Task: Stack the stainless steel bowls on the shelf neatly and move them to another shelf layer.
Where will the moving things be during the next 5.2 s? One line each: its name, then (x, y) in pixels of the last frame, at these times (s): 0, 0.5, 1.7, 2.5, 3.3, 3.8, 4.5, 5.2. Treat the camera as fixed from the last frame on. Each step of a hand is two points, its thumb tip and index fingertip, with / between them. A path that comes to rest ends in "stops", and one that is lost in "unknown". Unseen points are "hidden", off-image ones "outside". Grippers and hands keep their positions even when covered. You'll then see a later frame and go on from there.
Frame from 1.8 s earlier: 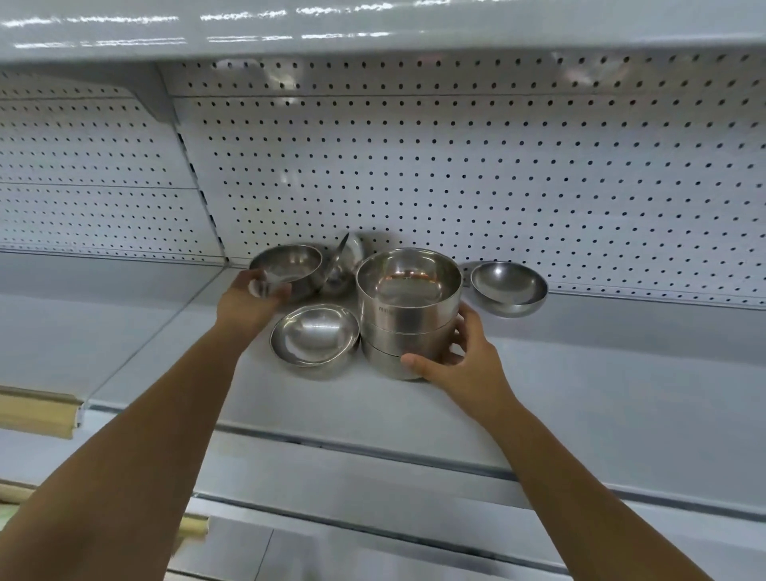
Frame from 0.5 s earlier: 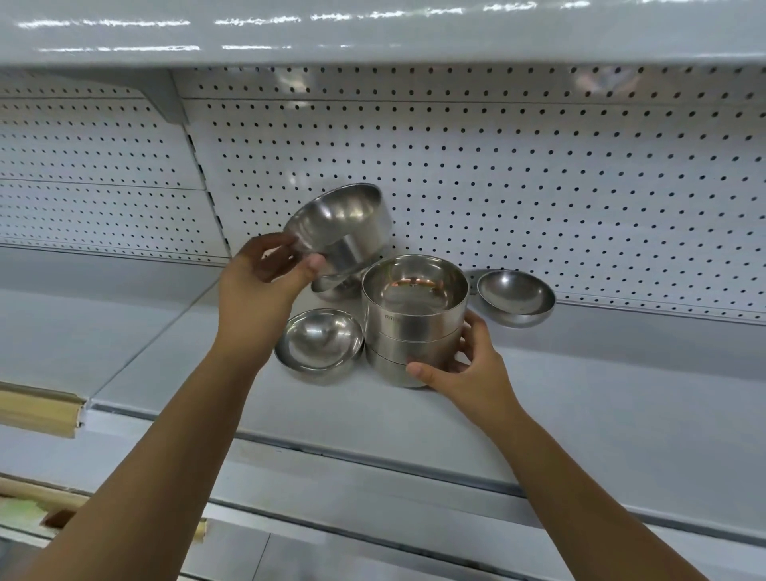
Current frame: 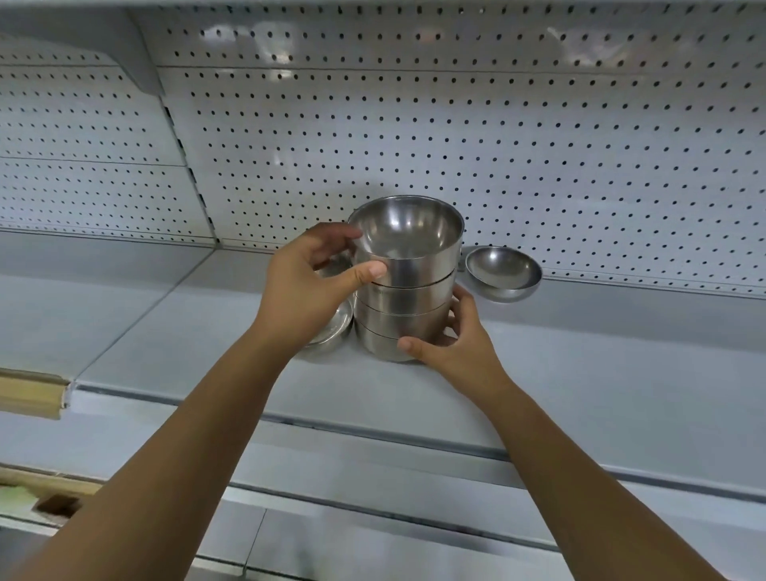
deep steel bowl: (407, 240) (405, 244) outside hidden hidden hidden hidden hidden
stack of deep steel bowls: (405, 317) (402, 317) outside hidden hidden hidden hidden hidden
left hand: (382, 267)/(363, 236) (393, 289)/(352, 220) outside/(765, 370) unknown
right hand: (396, 345)/(439, 280) (390, 355)/(432, 287) outside unknown

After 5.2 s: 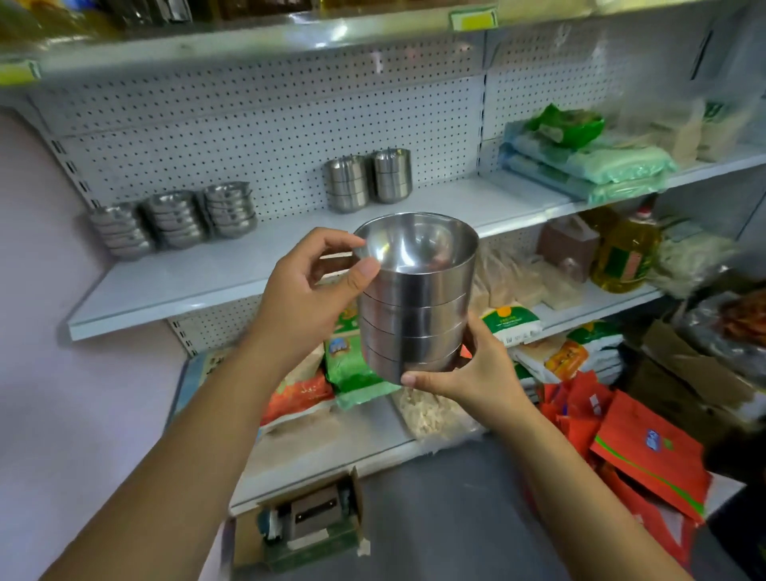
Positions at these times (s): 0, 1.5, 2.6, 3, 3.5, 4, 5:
deep steel bowl: (415, 258) (448, 154) (428, 146) (426, 146) (426, 146) hidden hidden
stack of deep steel bowls: (413, 340) (447, 181) (435, 169) (433, 171) (433, 171) hidden hidden
left hand: (373, 266)/(364, 250) (432, 162)/(429, 148) (420, 156)/(419, 135) (418, 160)/(411, 151) (337, 255)/(318, 255) (237, 548)/outside unknown
right hand: (409, 384)/(437, 317) (439, 196)/(458, 172) (427, 187)/(447, 161) (438, 180)/(447, 170) (362, 236)/(352, 221) (242, 461)/(200, 460) unknown

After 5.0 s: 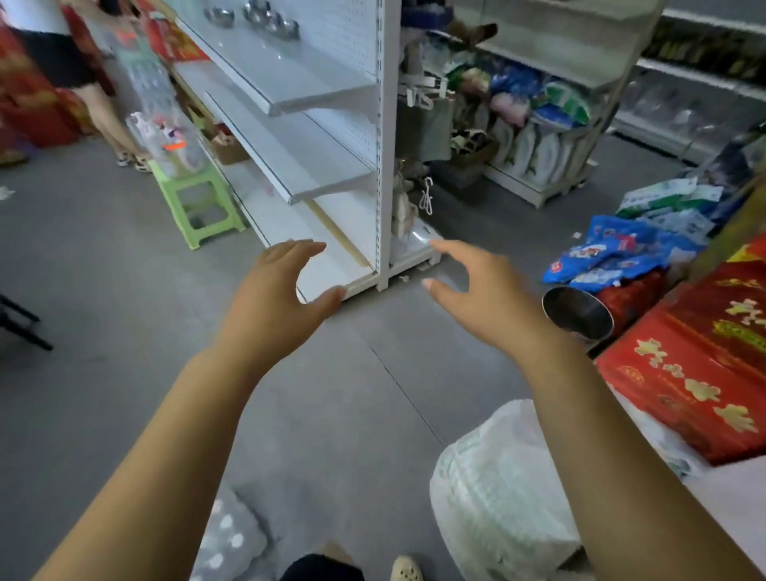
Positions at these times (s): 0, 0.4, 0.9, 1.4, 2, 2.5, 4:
left hand: (342, 287)/(324, 242) (193, 203)/(164, 168) (70, 102)/(43, 69) (82, 74)/(61, 50) (92, 58)/(72, 40) (98, 25)/(91, 7) (218, 17)/(211, 3)
right hand: (427, 281)/(431, 239) (265, 176)/(263, 140) (135, 86)/(144, 58) (141, 71)/(146, 51) (139, 55)/(145, 35) (142, 32)/(154, 19) (257, 31)/(276, 28)

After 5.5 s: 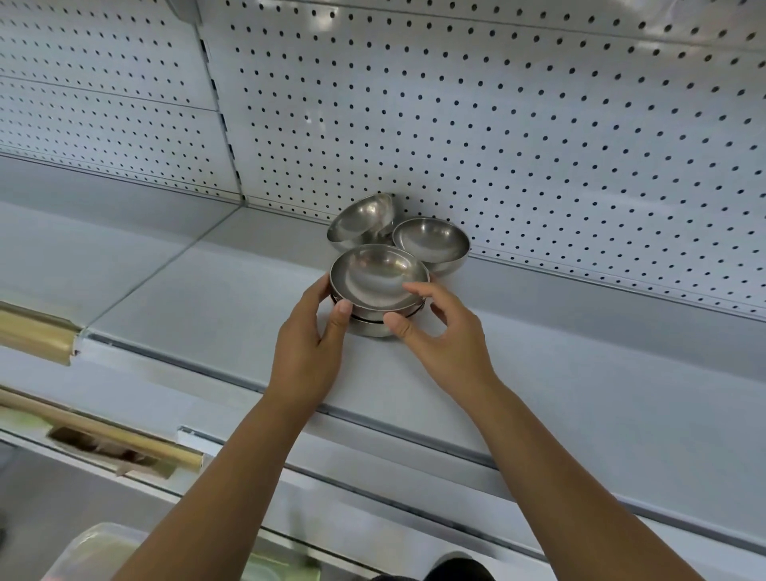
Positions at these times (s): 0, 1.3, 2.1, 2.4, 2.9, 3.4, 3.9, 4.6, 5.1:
shallow steel bowl: (376, 326) (372, 314) (391, 325) (434, 327) (437, 323) (437, 323) (439, 324) (441, 322) (445, 331)
shallow steel bowl: (378, 281) (368, 284) (391, 311) (434, 312) (439, 312) (441, 312) stops
shallow steel bowl: (431, 244) (390, 223) (391, 270) (439, 270) (450, 271) (453, 271) (451, 297) stops
shallow steel bowl: (363, 222) (363, 222) (363, 222) (363, 222) (370, 230) (383, 191) (461, 247) stops
left hand: (347, 299)/(340, 270) (377, 321)/(332, 270) (371, 310)/(345, 271) (413, 305)/(402, 276) (376, 258)/(357, 239) (368, 223)/(359, 208) (431, 270)/(426, 253) (435, 286)/(413, 230) (444, 292)/(418, 239)
right hand: (387, 318)/(399, 289) (416, 251)/(427, 238) (414, 296)/(428, 256) (455, 303)/(477, 262) (436, 332)/(484, 272) (438, 329)/(486, 268) (440, 328)/(487, 271) (434, 333)/(483, 275) (443, 341)/(486, 274)

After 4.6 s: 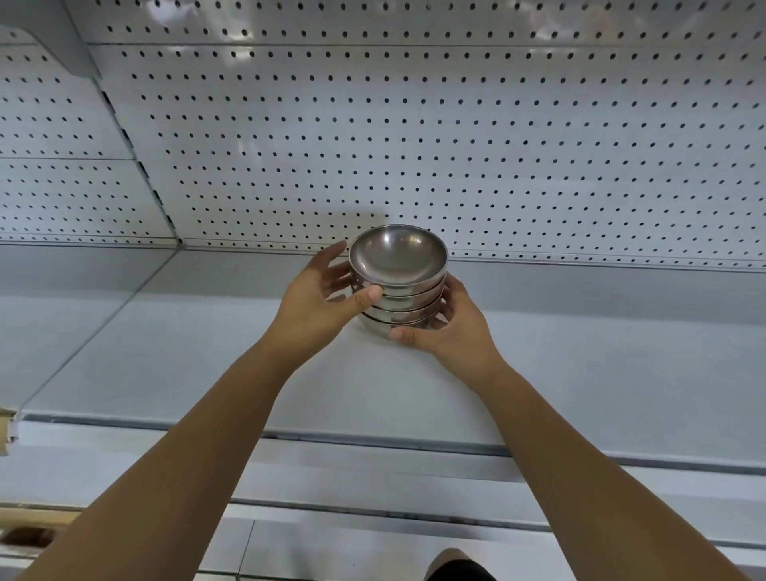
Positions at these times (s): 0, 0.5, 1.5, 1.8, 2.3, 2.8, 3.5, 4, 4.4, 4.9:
shallow steel bowl: (395, 326) (398, 334) outside outside outside hidden hidden hidden hidden hidden
shallow steel bowl: (399, 314) (402, 321) outside outside outside hidden hidden hidden hidden hidden
shallow steel bowl: (400, 301) (403, 306) outside outside hidden hidden hidden hidden hidden hidden
left hand: (379, 294)/(350, 245) (383, 298)/(353, 253) outside outside unknown
right hand: (389, 338)/(425, 274) (396, 344)/(425, 274) outside outside unknown

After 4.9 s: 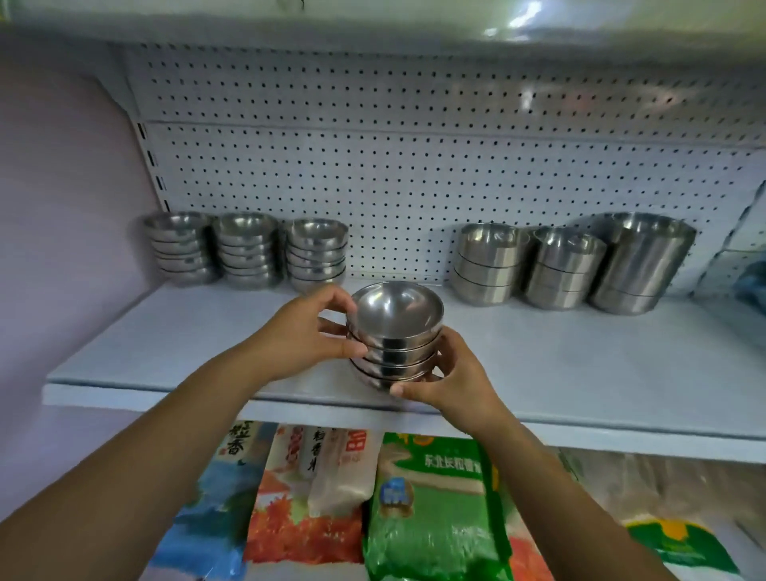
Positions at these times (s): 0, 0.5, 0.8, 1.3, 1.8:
shallow steel bowl: (391, 380) (392, 335) (392, 311) (386, 288) (385, 288)
shallow steel bowl: (395, 367) (394, 326) (393, 302) (387, 280) (386, 279)
shallow steel bowl: (396, 353) (394, 317) (394, 293) (387, 272) (387, 270)
shallow steel bowl: (395, 314) (392, 284) (393, 265) (386, 246) (384, 244)
left hand: (365, 354)/(356, 316) (369, 318)/(359, 291) (372, 291)/(363, 265) (362, 266)/(354, 247) (363, 261)/(357, 246)
right hand: (392, 395)/(419, 332) (394, 348)/(411, 301) (393, 320)/(411, 281) (377, 294)/(403, 266) (385, 297)/(405, 267)

